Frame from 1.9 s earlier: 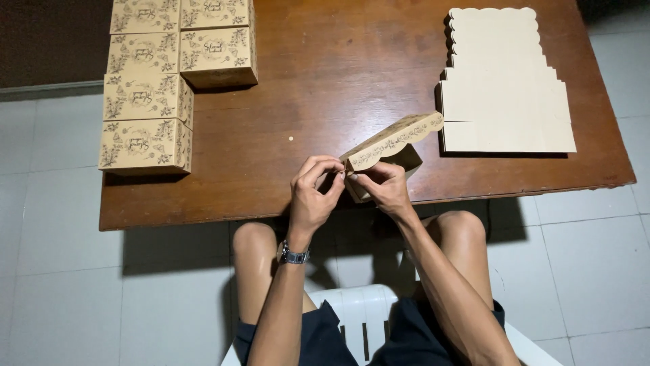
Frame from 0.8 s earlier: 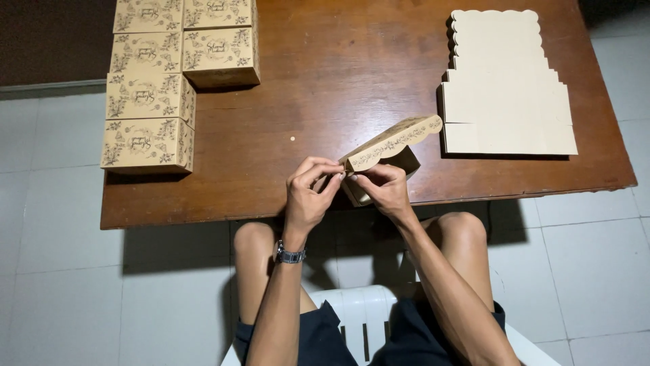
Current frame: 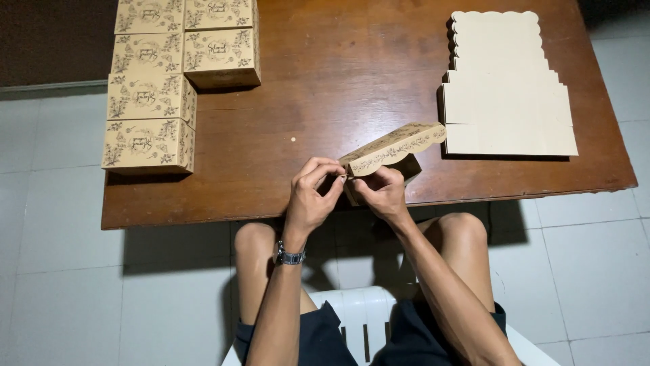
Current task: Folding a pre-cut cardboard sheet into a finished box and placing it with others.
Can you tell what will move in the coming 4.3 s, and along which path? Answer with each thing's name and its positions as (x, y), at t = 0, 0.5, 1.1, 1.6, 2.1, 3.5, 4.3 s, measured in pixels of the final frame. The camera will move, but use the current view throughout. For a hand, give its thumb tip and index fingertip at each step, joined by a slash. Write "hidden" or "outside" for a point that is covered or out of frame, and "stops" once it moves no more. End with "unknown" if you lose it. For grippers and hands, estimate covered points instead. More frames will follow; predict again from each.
open floral-print cardboard box: (388, 161) (384, 156) (384, 154) (383, 153) (382, 153) (388, 152) (373, 127)
left hand: (343, 177)/(345, 171) (341, 173)/(341, 169) (334, 169)/(334, 165) (335, 166)/(334, 161) (337, 166)/(335, 162) (341, 168)/(339, 162) (352, 165)/(351, 145)
right hand: (350, 175)/(353, 176) (347, 176)/(349, 166) (337, 174)/(342, 164) (345, 168)/(345, 165) (344, 171)/(346, 168) (355, 167)/(358, 167) (366, 161)/(370, 149)

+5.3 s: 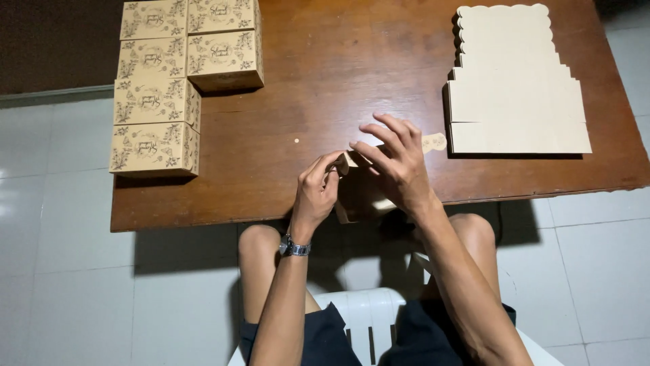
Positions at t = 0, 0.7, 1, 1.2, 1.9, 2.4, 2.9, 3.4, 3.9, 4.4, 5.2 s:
open floral-print cardboard box: (374, 185) (379, 198) (379, 201) (384, 204) (371, 209) (367, 209) (368, 210) (369, 213) (366, 214) (367, 207) (368, 209)
left hand: (332, 170)/(346, 153) (337, 169)/(346, 157) (318, 170)/(331, 163) (345, 166)/(360, 155) (354, 174)/(351, 162) (349, 170)/(352, 161) (352, 173)/(354, 164) (351, 173)/(356, 168) (351, 171)/(354, 164) (347, 184)/(350, 170) (345, 187)/(352, 176)
right hand: (354, 149)/(354, 145) (344, 137)/(363, 148) (356, 131)/(373, 143) (361, 129)/(377, 142) (354, 164)/(353, 140) (357, 158)/(352, 145) (358, 158)/(354, 147) (364, 159)/(356, 153) (361, 162)/(351, 155) (368, 156)/(359, 147) (372, 158)/(362, 151)

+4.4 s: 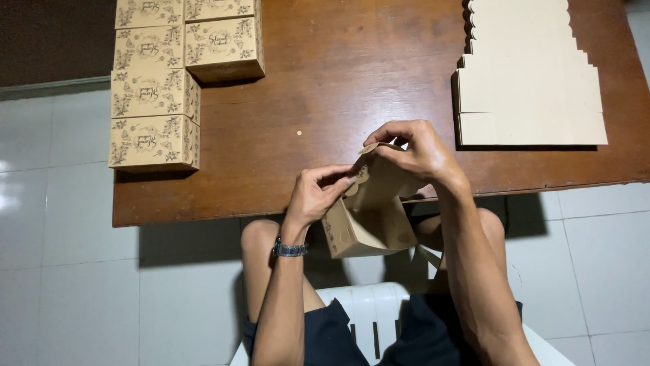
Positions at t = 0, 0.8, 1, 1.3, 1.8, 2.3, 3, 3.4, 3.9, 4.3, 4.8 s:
open floral-print cardboard box: (374, 203) (375, 205) (375, 205) (375, 209) (376, 212) (372, 216) (364, 183) (370, 186) (384, 174) stops
left hand: (352, 179)/(356, 164) (351, 182)/(358, 171) (350, 183)/(358, 173) (353, 180)/(361, 171) (354, 176)/(362, 168) (353, 172)/(360, 166) (307, 146)/(308, 144) (329, 149)/(323, 143) (380, 161)/(384, 155) (375, 172)/(395, 144) (386, 157)/(392, 145)
right hand: (374, 150)/(365, 140) (379, 152)/(369, 144) (379, 153)/(369, 146) (380, 157)/(370, 150) (377, 158)/(366, 151) (372, 162)/(359, 154) (432, 141)/(418, 128) (401, 151)/(408, 146) (402, 151)/(409, 144) (409, 149)/(406, 140) (400, 156)/(399, 144)

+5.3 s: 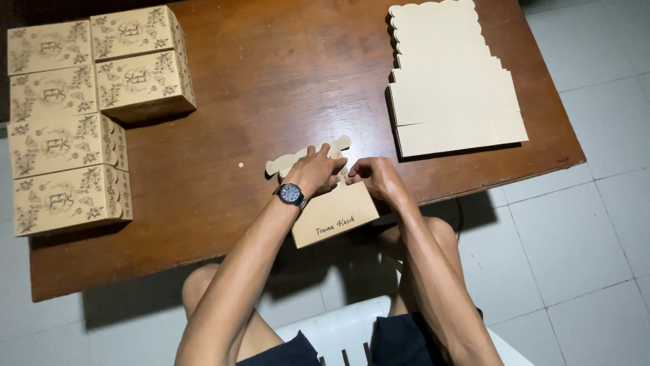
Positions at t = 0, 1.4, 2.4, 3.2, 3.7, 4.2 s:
open floral-print cardboard box: (330, 197) (331, 198) (333, 197) (329, 191) (322, 176) (326, 181)
left hand: (337, 179)/(340, 167) (332, 175)/(337, 156) (328, 173)/(335, 160) (288, 184)/(281, 187) (263, 174)/(256, 157) (278, 179)/(272, 164)
right hand: (350, 180)/(347, 176) (355, 187)/(345, 166) (361, 187)/(353, 188) (343, 171)/(353, 162) (364, 144)/(361, 133) (339, 168)/(350, 169)

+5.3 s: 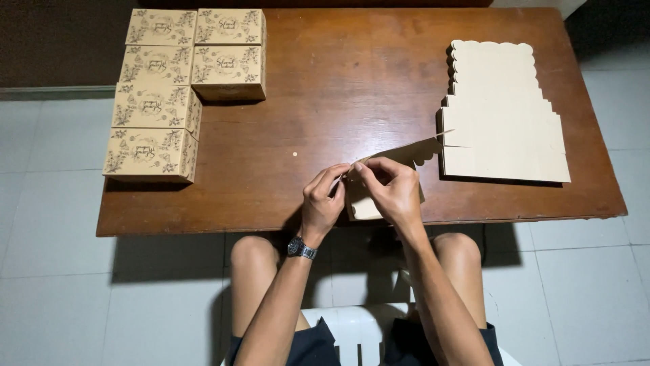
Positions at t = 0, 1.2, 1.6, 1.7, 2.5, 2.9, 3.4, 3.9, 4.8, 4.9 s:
left hand: (341, 180)/(351, 168) (347, 183)/(362, 171) (346, 184)/(359, 172) (348, 184)/(360, 172) (353, 174)/(353, 171) (358, 178)/(355, 173) (360, 178)/(353, 176) (358, 183)/(349, 181) (363, 185)/(361, 176) (360, 183)/(361, 175)
right hand: (356, 166)/(357, 168) (373, 168)/(375, 176) (373, 179)/(374, 177) (373, 178)/(376, 175) (374, 175)/(371, 170) (371, 177)/(370, 175) (366, 179)/(365, 179) (360, 187)/(360, 185) (370, 181)/(370, 176) (369, 182)/(370, 176)

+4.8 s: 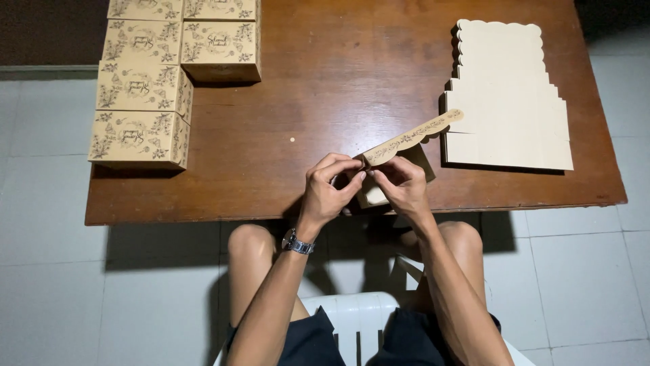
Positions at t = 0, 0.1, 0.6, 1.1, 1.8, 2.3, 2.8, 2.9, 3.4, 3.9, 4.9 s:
open floral-print cardboard box: (398, 160) (399, 160) (402, 161) (404, 161) (405, 165) (404, 160) (400, 157) (401, 158) (390, 173) (371, 183) (365, 166)
left hand: (364, 173)/(362, 164) (361, 172)/(362, 162) (361, 169)/(362, 164) (363, 169)/(366, 162) (365, 170)/(359, 151) (363, 167)/(359, 152) (357, 164)/(349, 148) (353, 164)/(349, 147) (339, 160)/(339, 141) (321, 156)/(324, 137) (428, 150)/(415, 155)
right hand: (371, 169)/(371, 164) (370, 169)/(370, 163) (369, 170)/(371, 162) (368, 168)/(370, 161) (368, 164)/(363, 156) (370, 161)/(366, 156) (363, 164)/(357, 160) (362, 165)/(356, 161) (367, 164)/(363, 159) (425, 169)/(433, 148) (402, 159)/(412, 160)

